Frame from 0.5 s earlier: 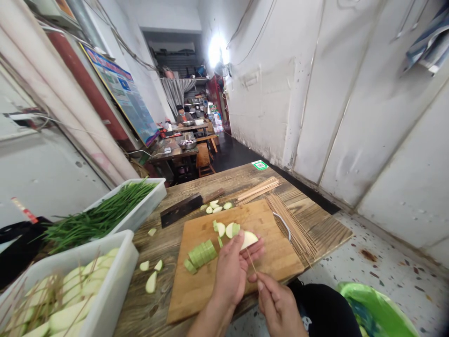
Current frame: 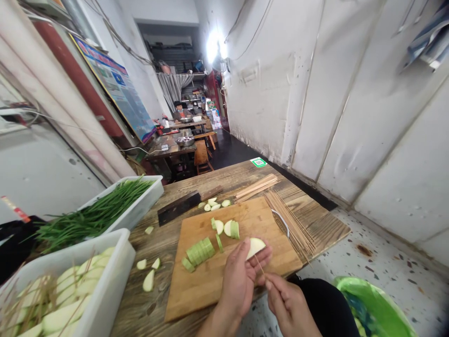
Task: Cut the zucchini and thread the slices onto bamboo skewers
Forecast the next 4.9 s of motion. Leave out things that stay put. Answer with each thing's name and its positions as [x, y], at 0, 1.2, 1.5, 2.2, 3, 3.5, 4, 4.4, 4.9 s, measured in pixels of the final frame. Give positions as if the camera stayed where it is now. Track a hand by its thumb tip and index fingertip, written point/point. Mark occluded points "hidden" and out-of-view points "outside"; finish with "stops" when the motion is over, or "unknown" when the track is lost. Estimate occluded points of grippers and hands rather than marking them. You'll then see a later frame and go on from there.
bamboo skewer: [262, 271] [272, 251] [249, 265] [249, 265] [246, 264] [253, 252] [274, 244] [265, 267] [255, 275]
half-moon zucchini slice: [256, 247] [277, 263] [259, 282] [260, 282] [254, 277] [258, 261] [276, 250] [271, 275] [261, 283]
half-moon zucchini slice: [228, 228] [237, 214] [229, 225] [230, 228] [236, 231] [248, 239] [271, 238] [262, 260] [251, 269]
half-moon zucchini slice: hidden hidden hidden hidden [229, 226] [229, 226] [232, 223] [239, 223] [231, 229]
left hand: [252, 240]/[262, 240] [235, 221]/[239, 210] [224, 223]/[234, 218] [225, 223]/[234, 221] [231, 227]/[237, 224] [247, 237]/[254, 237] [244, 234]/[239, 231] [233, 225]/[233, 221] [227, 226]/[230, 224]
right hand: [265, 282]/[261, 297] [280, 276]/[274, 287] [264, 298]/[260, 315] [263, 296]/[255, 309] [256, 292]/[249, 306] [260, 273]/[257, 288] [278, 264]/[272, 271] [275, 293]/[269, 302] [266, 300]/[262, 314]

